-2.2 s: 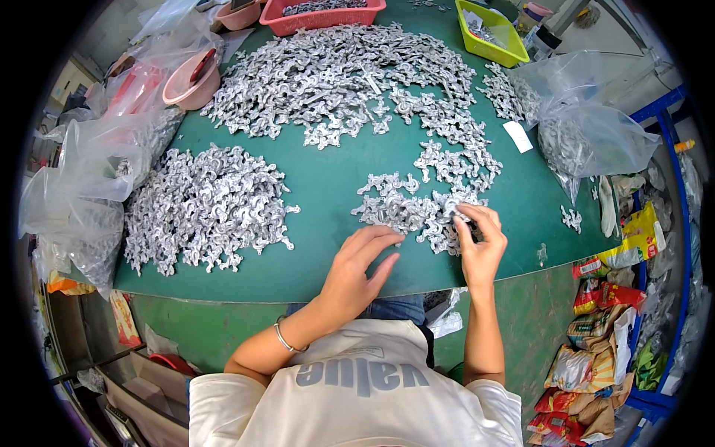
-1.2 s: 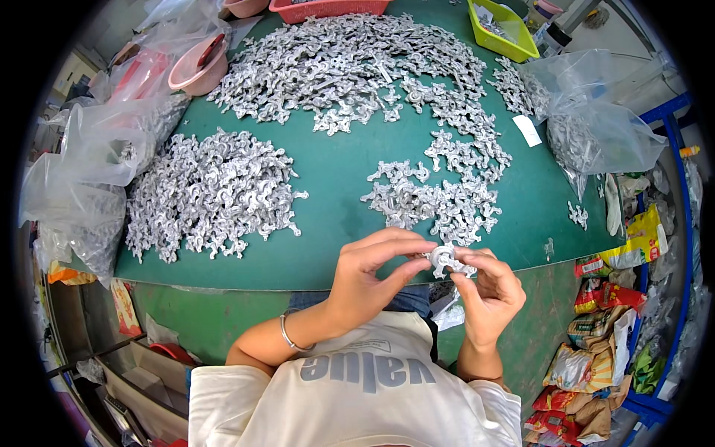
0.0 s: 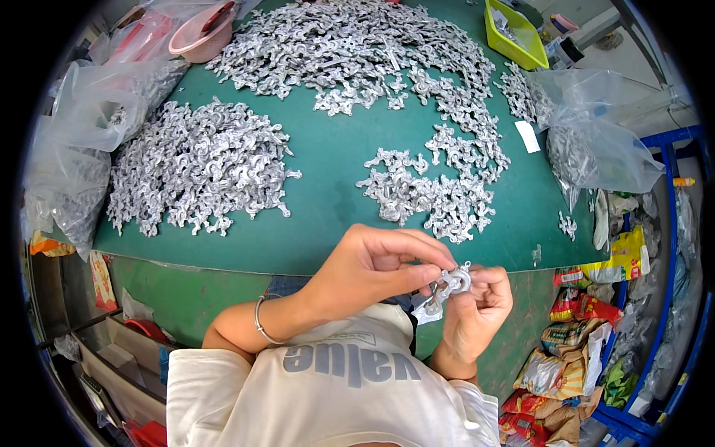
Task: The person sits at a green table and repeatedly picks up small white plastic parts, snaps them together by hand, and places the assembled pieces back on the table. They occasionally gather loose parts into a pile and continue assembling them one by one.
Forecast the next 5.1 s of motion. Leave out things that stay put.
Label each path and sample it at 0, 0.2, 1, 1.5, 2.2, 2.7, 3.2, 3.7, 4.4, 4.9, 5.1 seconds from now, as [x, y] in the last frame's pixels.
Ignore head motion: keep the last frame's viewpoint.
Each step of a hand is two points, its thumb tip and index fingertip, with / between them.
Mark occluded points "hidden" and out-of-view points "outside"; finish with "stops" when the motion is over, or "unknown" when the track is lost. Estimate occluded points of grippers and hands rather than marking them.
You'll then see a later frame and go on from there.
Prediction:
white three-armed plastic part: [450, 286] [449, 287] [453, 287] [453, 288] [452, 286] [453, 279] [432, 268] [439, 260] [445, 281] [448, 280] [479, 238]
right hand: [458, 293]/[473, 273] [456, 295]/[473, 264] [445, 305]/[472, 258] [463, 307]/[469, 258] [462, 300]/[468, 257] [454, 296]/[469, 260] [459, 263]/[457, 254] [460, 255]/[455, 256] [473, 250]/[464, 275] [485, 252]/[468, 262] [513, 233]/[494, 228]

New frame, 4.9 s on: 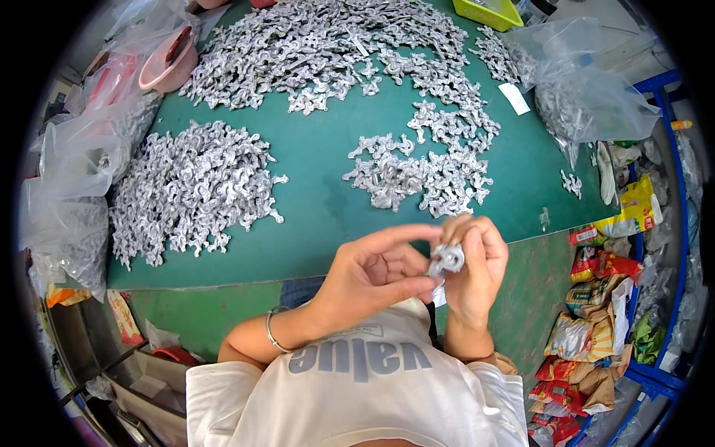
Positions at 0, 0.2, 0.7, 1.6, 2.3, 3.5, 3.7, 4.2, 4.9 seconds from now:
white three-armed plastic part: [447, 260] [477, 211] [478, 220] [479, 242] hidden hidden [466, 208] [474, 232] [471, 237]
white three-armed plastic part: hidden hidden [434, 171] [434, 224] [432, 238] hidden hidden hidden hidden
white three-armed plastic part: hidden hidden hidden hidden hidden [419, 172] [418, 200] [425, 235] [430, 251]
left hand: [427, 287]/[435, 234] [412, 265]/[415, 212] [397, 256]/[407, 234] [406, 245]/[410, 227] [397, 240]/[412, 244] [387, 240]/[394, 223] [390, 233]/[390, 203] [404, 258]/[406, 232] [412, 279]/[410, 255]
right hand: [482, 226]/[466, 239] [513, 200]/[491, 198] [434, 174]/[441, 161] [454, 219]/[444, 211] [458, 213]/[451, 234] [428, 175]/[433, 169] [440, 190]/[437, 195] [452, 214]/[442, 222] [457, 219]/[444, 233]

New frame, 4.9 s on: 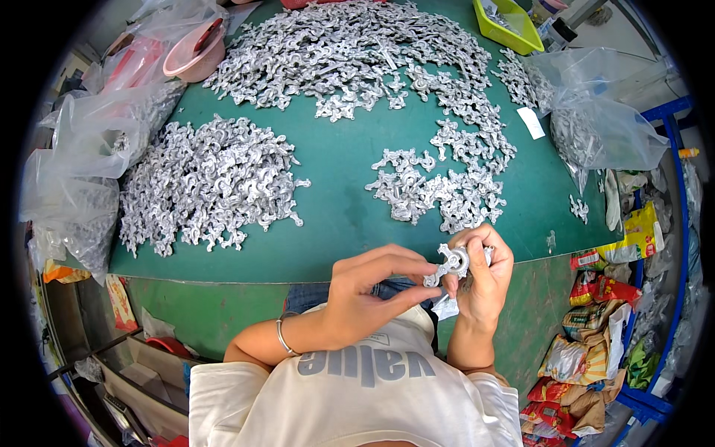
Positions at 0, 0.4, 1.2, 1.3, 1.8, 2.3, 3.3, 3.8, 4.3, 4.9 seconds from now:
white three-armed plastic part: [488, 255] [487, 257] [491, 258] [490, 258] [486, 254] [483, 250] [439, 226] [467, 224] [465, 254] [468, 264]
white three-armed plastic part: hidden hidden hidden hidden [442, 196] [435, 240] [285, 195] hidden hidden hidden
white three-armed plastic part: hidden hidden hidden hidden hidden hidden hidden [441, 212] [418, 243] [423, 251]
left hand: [430, 291]/[432, 268] [432, 298]/[434, 271] [433, 305]/[434, 279] [428, 298]/[431, 275] [268, 200]/[261, 181] [411, 257]/[417, 224] [286, 204]/[289, 186] [365, 232]/[368, 205] [401, 256]/[404, 230] [401, 258]/[408, 240]
right hand: [477, 237]/[463, 249] [476, 239]/[462, 252] [479, 241]/[465, 254] [476, 239]/[462, 250] [447, 205]/[450, 191] [462, 232]/[459, 238] [418, 219]/[431, 198] [453, 209]/[445, 209] [446, 241]/[443, 237] [445, 256]/[447, 240]

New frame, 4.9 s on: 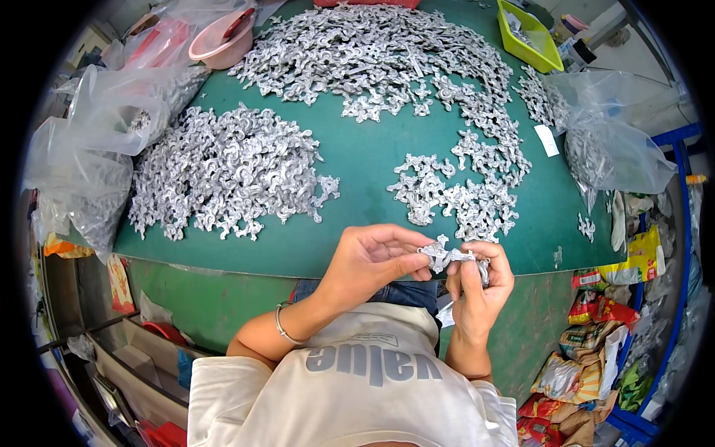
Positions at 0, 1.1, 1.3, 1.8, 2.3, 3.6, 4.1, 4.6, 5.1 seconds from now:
white three-armed plastic part: [484, 270] [456, 258] [433, 252] [467, 262] [473, 272] [473, 260] [466, 261] [458, 262] [470, 264]
white three-armed plastic part: [442, 255] [303, 178] hidden hidden hidden hidden hidden hidden hidden
white three-armed plastic part: hidden [410, 241] [414, 243] [426, 244] [437, 259] [467, 265] hidden hidden hidden
white three-armed plastic part: hidden hidden hidden hidden hidden hidden [429, 207] [428, 253] [433, 256]
left hand: [421, 260]/[428, 243] [302, 178]/[300, 164] [288, 181]/[284, 164] [403, 255]/[414, 239] [407, 269]/[416, 249] [411, 278]/[422, 274] [403, 269]/[413, 264] [410, 264]/[415, 241] [412, 271]/[416, 249]
right hand: [463, 261]/[465, 246] [428, 254]/[436, 235] [417, 252]/[425, 238] [447, 253]/[442, 239] [450, 264]/[451, 246] [486, 223]/[477, 227] [431, 219]/[441, 201] [443, 251]/[432, 255] [453, 255]/[446, 244]

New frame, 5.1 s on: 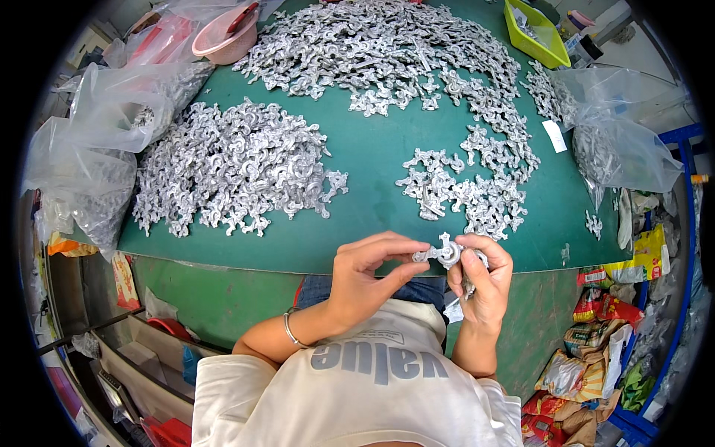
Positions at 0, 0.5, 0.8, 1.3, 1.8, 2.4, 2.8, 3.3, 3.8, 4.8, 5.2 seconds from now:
white three-armed plastic part: [480, 260] [475, 244] [474, 243] [474, 241] [474, 240] [483, 237] [499, 230] [510, 237] [485, 260] hidden hidden
white three-armed plastic part: [444, 253] [333, 177] hidden hidden hidden hidden hidden hidden hidden hidden hidden
white three-armed plastic part: hidden hidden hidden hidden [427, 194] [443, 206] [429, 165] hidden hidden hidden hidden
left hand: [421, 268]/[426, 246] [334, 195]/[330, 183] [330, 198]/[325, 177] [374, 226]/[377, 212] [415, 208]/[429, 198] [439, 195]/[449, 199] [435, 147]/[437, 151] [451, 1]/[436, 10] unknown
right hand: [464, 252]/[456, 240] [454, 227]/[459, 206] [435, 222]/[439, 211] [444, 230]/[448, 220] [455, 230]/[458, 220] [464, 228]/[471, 215] [481, 226]/[482, 215] [491, 227]/[489, 218] [455, 253]/[454, 241] [429, 247]/[430, 237] [437, 238]/[445, 223]

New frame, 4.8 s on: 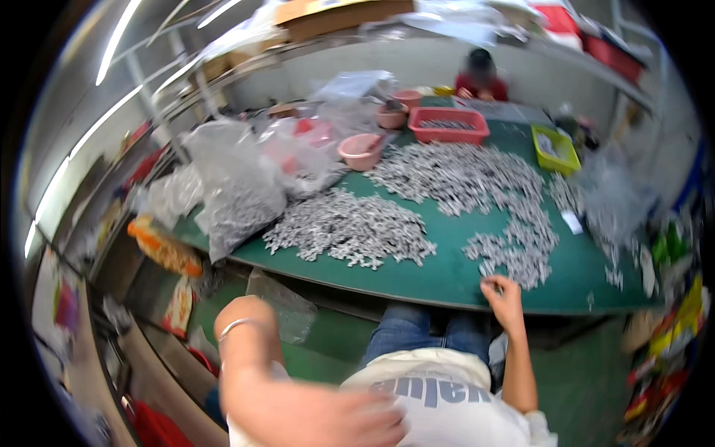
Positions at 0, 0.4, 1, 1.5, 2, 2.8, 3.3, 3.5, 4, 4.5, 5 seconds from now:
white three-armed plastic part: hidden hidden hidden hidden [508, 277] [515, 287] [513, 281] [512, 278] [510, 272] [513, 275] [498, 289]
white three-armed plastic part: hidden hidden hidden hidden hidden hidden [497, 252] [497, 253] [484, 267] stops
left hand: [359, 442]/[399, 446] outside [268, 399]/[231, 404] [478, 284]/[487, 255] [482, 279]/[488, 265] [440, 236]/[446, 231] [467, 297]/[474, 285] [465, 293]/[473, 281] [473, 270]/[476, 259] [471, 265]/[475, 260] [473, 264]/[474, 268]
right hand: [484, 287]/[485, 283] [489, 289]/[495, 279] [490, 275]/[492, 270] [500, 274]/[501, 270] [496, 271]/[495, 269] [521, 265]/[509, 264] [499, 258]/[502, 247] [499, 255]/[500, 248] [494, 268]/[496, 266] [494, 276]/[497, 267] [500, 269]/[496, 279]

